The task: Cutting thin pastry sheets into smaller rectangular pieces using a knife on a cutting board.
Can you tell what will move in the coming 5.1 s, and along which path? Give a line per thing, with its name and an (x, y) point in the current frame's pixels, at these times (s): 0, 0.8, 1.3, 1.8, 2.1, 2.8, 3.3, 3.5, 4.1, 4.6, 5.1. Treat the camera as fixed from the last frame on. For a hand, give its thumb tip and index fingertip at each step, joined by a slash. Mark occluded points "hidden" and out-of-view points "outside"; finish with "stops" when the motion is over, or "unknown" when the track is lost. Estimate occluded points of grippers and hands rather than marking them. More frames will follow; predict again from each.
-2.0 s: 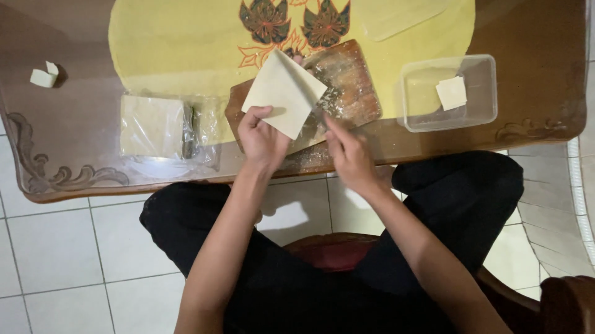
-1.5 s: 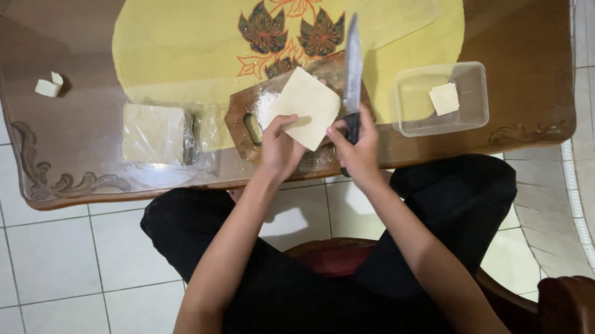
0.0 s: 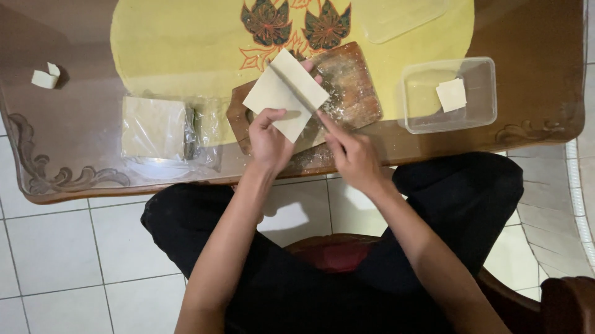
black-handled kitchen knife: (312, 109) (349, 102) (357, 106) (346, 115) (327, 123) (361, 113) (311, 128) (346, 112) (313, 126) (329, 113) (374, 114)
square pale pastry sheet: (285, 95) (274, 91) (245, 84) (245, 85) (246, 85) (242, 84) (244, 83) (240, 83) (244, 84) (242, 81) (255, 82)
left hand: (287, 106)/(298, 82) (271, 97)/(282, 74) (239, 81)/(252, 56) (236, 91)/(250, 59) (235, 89)/(251, 57) (231, 89)/(248, 58) (230, 81)/(247, 60) (228, 83)/(243, 61) (235, 85)/(249, 58) (228, 80)/(245, 61) (208, 80)/(264, 41)
right hand: (326, 137)/(315, 113) (358, 118)/(348, 98) (371, 115)/(365, 86) (351, 124)/(352, 96) (332, 137)/(332, 105) (365, 122)/(366, 94) (320, 144)/(316, 112) (354, 125)/(352, 93) (322, 140)/(315, 110) (339, 126)/(332, 94) (383, 122)/(378, 93)

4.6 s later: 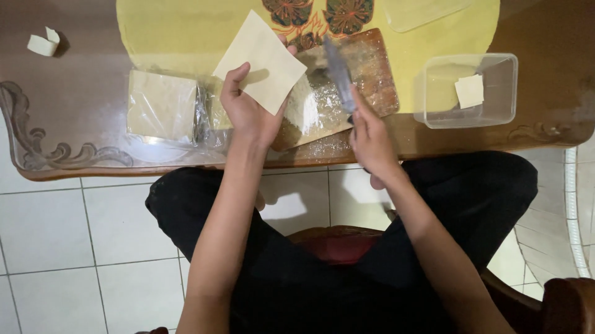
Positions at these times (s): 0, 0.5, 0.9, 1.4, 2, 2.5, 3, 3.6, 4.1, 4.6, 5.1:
black-handled kitchen knife: (348, 102) (396, 106) (364, 135) (382, 126) (402, 131) (374, 126) (358, 137) (350, 137) (357, 135) (411, 83) (421, 55)
square pale pastry sheet: (260, 62) (280, 62) (278, 62) (270, 65) (269, 62) (259, 64) (261, 66) (268, 64) (278, 59) (351, 91) (353, 107)
left hand: (247, 59)/(264, 40) (233, 57)/(291, 18) (237, 58)/(292, 16) (237, 61)/(258, 15) (240, 57)/(255, 14) (235, 61)/(245, 19) (241, 60)/(249, 20) (258, 57)/(268, 26) (270, 52)/(254, 30) (323, 79)/(350, 73) (352, 103)/(365, 92)
right hand: (358, 116)/(353, 82) (405, 115)/(401, 84) (370, 154)/(374, 122) (389, 133)/(391, 104) (410, 141)/(412, 113) (382, 138)/(382, 111) (367, 156)/(365, 125) (361, 158)/(357, 130) (366, 152)/(366, 124) (378, 112)/(429, 76) (405, 85)/(455, 36)

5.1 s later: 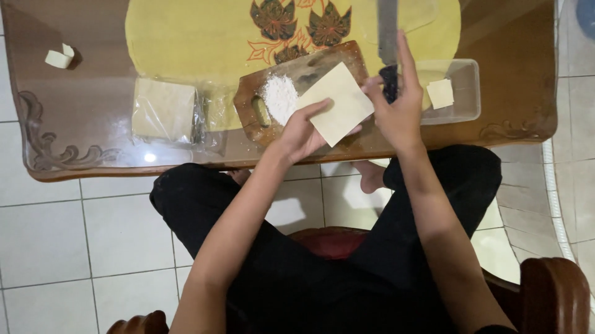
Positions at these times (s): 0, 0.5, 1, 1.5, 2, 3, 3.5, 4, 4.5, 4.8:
black-handled kitchen knife: (389, 56) (326, 101) (323, 101) (327, 102) (359, 96) (382, 82) (328, 108) (322, 107) (329, 111) (319, 114)
square pale pastry sheet: (335, 104) (300, 81) (299, 89) (299, 90) (291, 89) (324, 110) (302, 95) (299, 92) stops
left hand: (333, 99)/(345, 91) (299, 97)/(308, 72) (299, 106)/(307, 81) (300, 108)/(309, 81) (290, 100)/(296, 73) (309, 108)/(330, 94) (295, 97)/(308, 69) (292, 89)/(311, 73) (292, 96)/(302, 81) (289, 93)/(300, 78)
right hand: (378, 83)/(414, 38) (347, 132)/(333, 109) (334, 128)/(325, 104) (337, 125)/(328, 99) (365, 111)/(361, 88) (356, 116)/(385, 76) (338, 137)/(334, 111) (333, 135)/(325, 110) (341, 129)/(332, 107) (334, 136)/(324, 114)

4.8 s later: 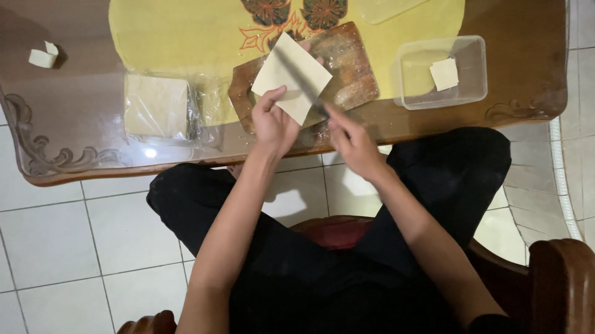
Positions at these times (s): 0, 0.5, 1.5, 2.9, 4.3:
black-handled kitchen knife: (318, 103) (340, 87) (326, 99) (325, 107) (375, 100)
square pale pastry sheet: (291, 79) (291, 78) (285, 75) (237, 66) (238, 64)
left hand: (285, 82)/(296, 65) (282, 82)/(294, 66) (277, 81)/(286, 67) (220, 57)/(225, 41) (216, 57)/(228, 41)
right hand: (334, 125)/(323, 103) (348, 107)/(341, 84) (336, 123)/(329, 103) (335, 120)/(322, 94) (387, 115)/(379, 93)

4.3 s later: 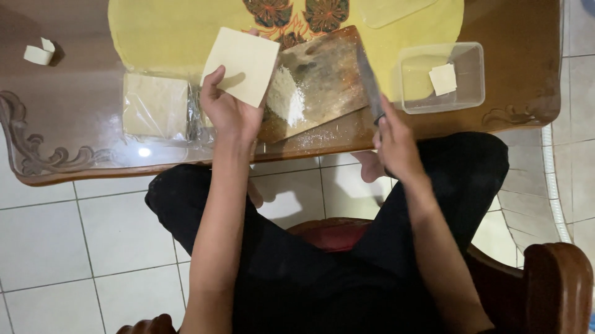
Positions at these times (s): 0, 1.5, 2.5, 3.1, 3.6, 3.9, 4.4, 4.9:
black-handled kitchen knife: (376, 105) (400, 90) (346, 94) (345, 95) (344, 96) (348, 101) (346, 94) (341, 97)
square pale pastry sheet: (241, 67) (337, 85) (335, 79) stops
left hand: (220, 60)/(230, 44) (346, 76)/(321, 59) (328, 114)/(335, 87) (323, 114)/(335, 89) (322, 121)/(334, 91) (321, 116)/(332, 85) (321, 117)/(331, 84) (332, 112)/(331, 77)
right hand: (387, 121)/(379, 98) (407, 110)/(411, 82) (359, 121)/(350, 94) (352, 122)/(346, 93) (355, 126)/(347, 97) (355, 127)/(349, 98) (353, 113)/(349, 86) (343, 124)/(345, 95)

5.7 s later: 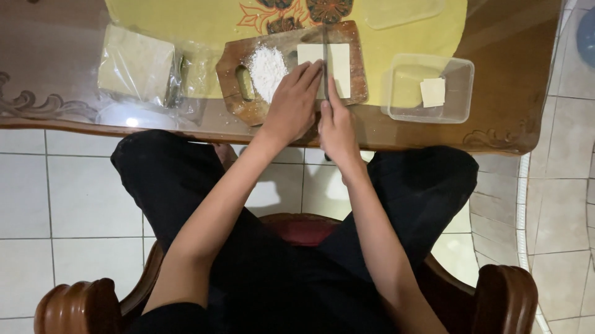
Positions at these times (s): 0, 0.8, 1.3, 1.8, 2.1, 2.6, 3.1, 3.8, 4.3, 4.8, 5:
black-handled kitchen knife: (326, 89) (325, 90) (323, 101) (323, 104) (325, 90) (325, 89) (325, 89) (323, 99) (326, 97) stops
left hand: (312, 105)/(322, 70) (315, 111)/(322, 71) (315, 108)/(321, 71) (313, 103)/(321, 71) (313, 104)/(321, 72) (313, 102)/(321, 72) (315, 99)/(321, 70) (315, 98)/(322, 71) (308, 91)/(316, 71) (315, 112)/(321, 93) (318, 117)/(321, 92)
right hand: (327, 102)/(330, 75) (325, 103)/(332, 77) (322, 116)/(329, 91) (321, 118)/(328, 93) (326, 101)/(332, 78) (325, 103)/(331, 80) (326, 102)/(331, 80) (324, 113)/(329, 91) (325, 110)/(332, 88) (332, 115)/(329, 91) (332, 112)/(328, 89)

